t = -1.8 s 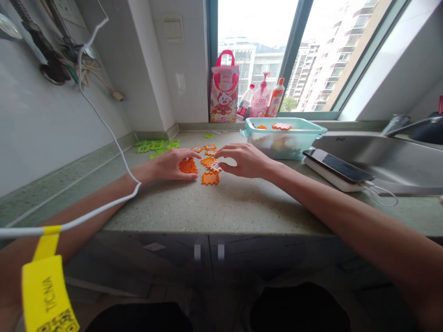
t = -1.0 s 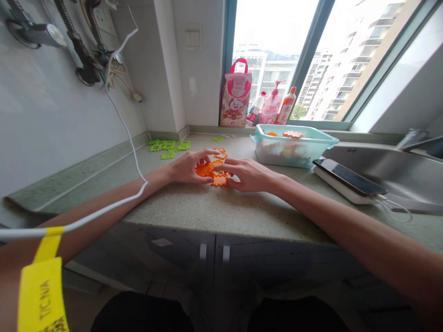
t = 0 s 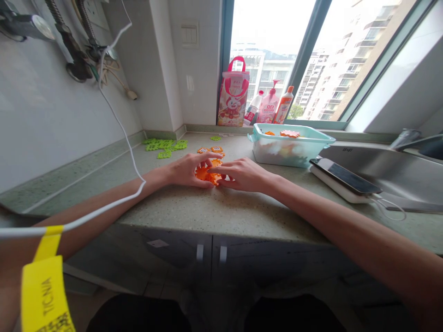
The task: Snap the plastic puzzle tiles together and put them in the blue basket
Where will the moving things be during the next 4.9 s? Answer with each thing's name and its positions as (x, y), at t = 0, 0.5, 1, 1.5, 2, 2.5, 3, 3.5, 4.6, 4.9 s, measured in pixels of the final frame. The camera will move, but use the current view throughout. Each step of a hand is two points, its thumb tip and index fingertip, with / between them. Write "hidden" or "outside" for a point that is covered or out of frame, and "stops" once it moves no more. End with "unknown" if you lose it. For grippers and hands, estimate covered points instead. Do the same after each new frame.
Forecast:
stack of orange puzzle tiles: (204, 173) (205, 174) (205, 175) (205, 174) (206, 174) (210, 173) (214, 171) (275, 116) (272, 131) (272, 131)
left hand: (211, 185)/(222, 160) (212, 187)/(222, 162) (212, 187)/(222, 164) (213, 186)/(221, 164) (213, 186)/(223, 162) (215, 184)/(225, 161) (215, 182)/(225, 159) (208, 172)/(213, 155) (208, 169)/(209, 157) (209, 166)/(210, 156)
right hand: (220, 180)/(209, 175) (221, 178)/(210, 173) (221, 178)/(211, 174) (220, 178)/(214, 175) (221, 178)/(214, 176) (219, 175)/(217, 176) (218, 176)/(216, 175) (277, 124)/(276, 117) (242, 153)/(233, 146) (224, 171)/(218, 171)

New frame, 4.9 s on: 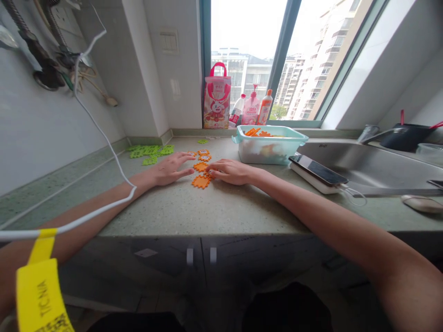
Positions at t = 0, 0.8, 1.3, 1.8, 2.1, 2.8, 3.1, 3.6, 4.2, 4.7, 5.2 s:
plain orange puzzle tile: (201, 183) (201, 183) (201, 190) (202, 198) stops
plain orange puzzle tile: (201, 167) (201, 167) (197, 177) (192, 187) stops
orange puzzle tile with picture sticker: (210, 172) (219, 170) (220, 172) (226, 170) (228, 168) (228, 168) (228, 168) (221, 168) (219, 171) stops
orange puzzle tile with printed white sticker: (192, 154) hidden hidden (193, 169) (196, 173) (195, 167) (199, 171) (201, 174) stops
orange puzzle tile with picture sticker: (204, 153) (206, 155) (201, 163) (199, 168) (208, 176) stops
left hand: (195, 170)/(196, 160) (206, 156)/(201, 144) (204, 167)/(203, 159) (202, 172)/(205, 164) (186, 172)/(192, 165) (199, 171)/(200, 163) (203, 177)/(206, 171) (208, 180)/(213, 170) (209, 177)/(210, 167) (208, 181)/(211, 173) (208, 182)/(211, 175)
right hand: (211, 174)/(205, 174) (215, 176)/(212, 176) (216, 176)/(212, 176) (219, 175)/(216, 172) (222, 172)/(218, 171) (223, 172)/(218, 171) (224, 172)/(218, 170) (216, 172)/(211, 168) (214, 174)/(211, 171) (214, 175)/(210, 172) (216, 179)/(210, 173)

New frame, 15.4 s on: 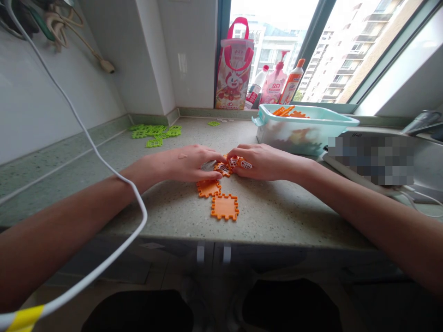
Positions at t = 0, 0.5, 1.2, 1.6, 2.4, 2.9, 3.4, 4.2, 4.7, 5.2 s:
plain orange puzzle tile: (209, 188) (209, 188) (209, 188) (209, 188) (209, 188) (209, 188) (209, 188) (217, 177) (208, 160) (208, 159)
orange puzzle tile with picture sticker: (244, 164) (244, 163) (244, 164) (244, 165) (243, 161) (245, 154) (242, 156) (241, 160) (244, 155) (246, 152)
orange puzzle tile with printed white sticker: (215, 166) (215, 165) (215, 165) (217, 167) (217, 166) (214, 161) (200, 155) (206, 167) (200, 155) (203, 154)
orange puzzle tile with picture sticker: (226, 170) (226, 170) (226, 170) (226, 170) (227, 166) (231, 155) (229, 157) (231, 161) (237, 158) (241, 155)
left hand: (222, 177)/(227, 169) (222, 176)/(227, 168) (222, 176)/(228, 168) (222, 179)/(226, 171) (222, 171)/(226, 166) (215, 161)/(215, 158) (205, 160)/(204, 155) (208, 176)/(214, 166) (205, 161)/(204, 154) (208, 162)/(208, 155)
right hand: (233, 169)/(227, 163) (234, 170)/(227, 162) (233, 169)/(227, 163) (232, 170)/(228, 164) (237, 169)/(229, 161) (235, 161)/(232, 154) (236, 163)/(234, 157) (231, 167)/(225, 161) (236, 162)/(233, 157) (239, 158)/(236, 154)

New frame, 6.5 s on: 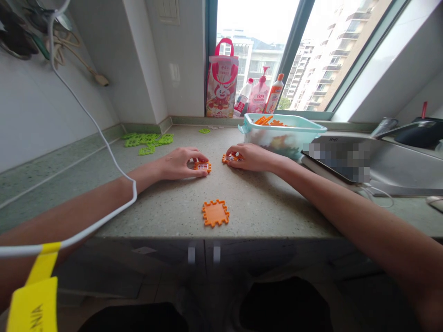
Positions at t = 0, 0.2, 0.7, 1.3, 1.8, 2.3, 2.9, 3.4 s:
orange puzzle tile with picture sticker: (234, 158) (234, 157) (232, 159) (225, 166) (216, 168) (214, 167) stops
orange puzzle tile with picture sticker: (228, 160) (228, 159) (226, 161) (218, 168) (213, 170) stops
left hand: (208, 174)/(208, 165) (208, 174)/(208, 165) (207, 176)/(208, 166) (211, 179)/(214, 149) (212, 180)/(214, 152) (212, 180)/(214, 160) stops
right hand: (228, 164)/(226, 159) (228, 163)/(225, 158) (228, 164)/(224, 159) (219, 170)/(213, 165) (215, 174)/(209, 166) (218, 174)/(207, 168) stops

